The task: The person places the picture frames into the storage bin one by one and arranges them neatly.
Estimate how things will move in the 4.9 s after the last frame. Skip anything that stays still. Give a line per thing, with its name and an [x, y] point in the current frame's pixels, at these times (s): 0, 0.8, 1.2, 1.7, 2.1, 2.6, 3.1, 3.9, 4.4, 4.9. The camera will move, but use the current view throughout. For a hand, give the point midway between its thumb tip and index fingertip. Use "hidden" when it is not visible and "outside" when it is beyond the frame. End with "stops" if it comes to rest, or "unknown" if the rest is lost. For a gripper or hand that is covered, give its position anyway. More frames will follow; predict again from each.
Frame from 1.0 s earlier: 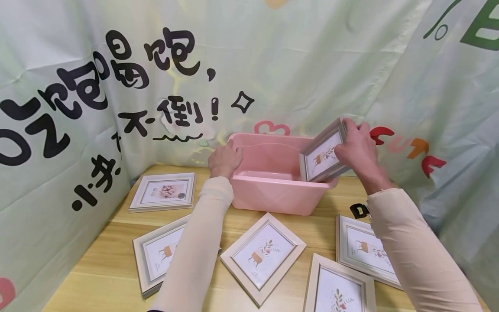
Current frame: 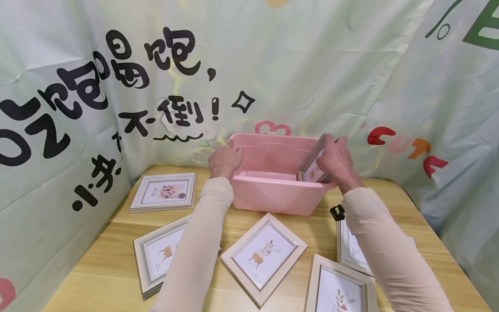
white picture frame: [356, 248] [356, 248] [356, 248] [356, 248] [356, 248] [356, 248] [356, 248] [356, 248] [381, 251] [383, 249]
right hand: [329, 146] [326, 150] [327, 148] [336, 145] [343, 154] [359, 177] [373, 211] [394, 239] [406, 245] unknown

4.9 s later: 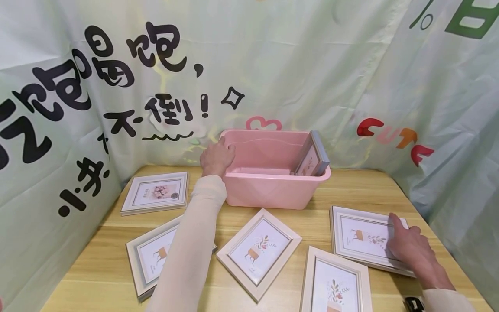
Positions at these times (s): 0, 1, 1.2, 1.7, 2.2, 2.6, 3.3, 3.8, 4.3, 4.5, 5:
white picture frame: [371, 239] [373, 233] [372, 228] [370, 223] [380, 221] [387, 221] [392, 215] [393, 212] [383, 175] [379, 159] [370, 133]

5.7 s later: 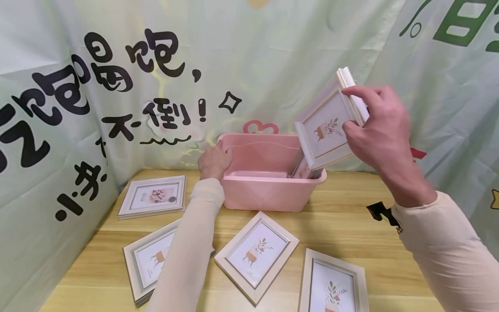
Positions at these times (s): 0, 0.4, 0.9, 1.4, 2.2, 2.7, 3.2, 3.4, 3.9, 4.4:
white picture frame: [330, 125] [317, 135] [309, 146] [306, 151] [299, 158] [297, 161] [294, 160] stops
right hand: [355, 104] [336, 114] [326, 127] [322, 133] [311, 139] [308, 142] [305, 144] [304, 146] [307, 152] [300, 152]

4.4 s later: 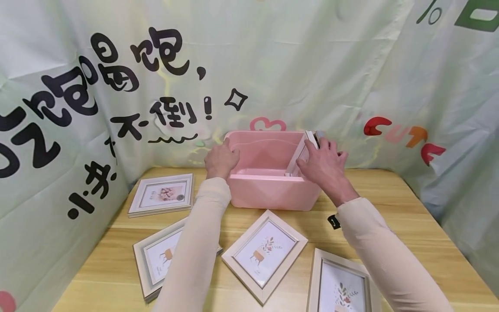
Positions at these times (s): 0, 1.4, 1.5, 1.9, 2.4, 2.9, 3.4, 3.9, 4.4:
beige picture frame: [343, 296] [343, 296] [343, 296] [343, 296] [343, 296] [343, 296] [343, 295] [342, 293] [341, 281]
right hand: [307, 150] [318, 197] [318, 199] [318, 209] [315, 232] [318, 255] [324, 258] [327, 256] [333, 243]

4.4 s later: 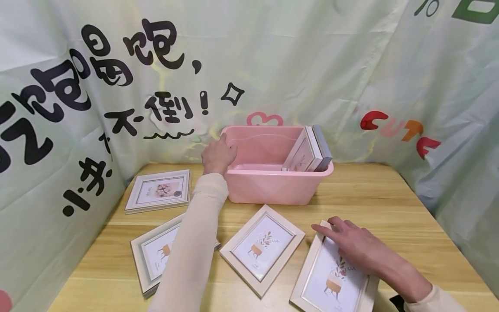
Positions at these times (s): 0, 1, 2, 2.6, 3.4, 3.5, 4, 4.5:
beige picture frame: [338, 274] [347, 249] [351, 250] [357, 235] [348, 178] [346, 172] [334, 143] [317, 125]
right hand: [331, 237] [328, 224] [332, 234] [337, 221] [325, 152] [323, 145] [312, 113] [311, 85]

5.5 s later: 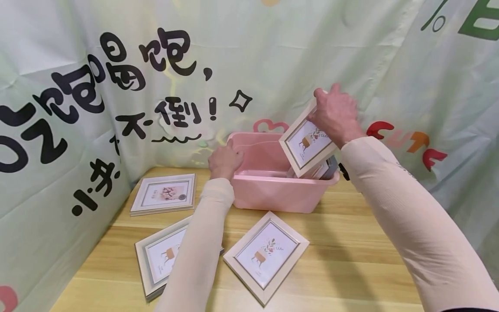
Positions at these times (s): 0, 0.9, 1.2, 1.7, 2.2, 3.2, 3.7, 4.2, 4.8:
beige picture frame: [312, 140] [306, 148] [305, 152] [304, 158] [302, 159] [300, 165] stops
right hand: [319, 105] [317, 114] [315, 118] [315, 125] [315, 131] [309, 137] [306, 141] [303, 144] [303, 146]

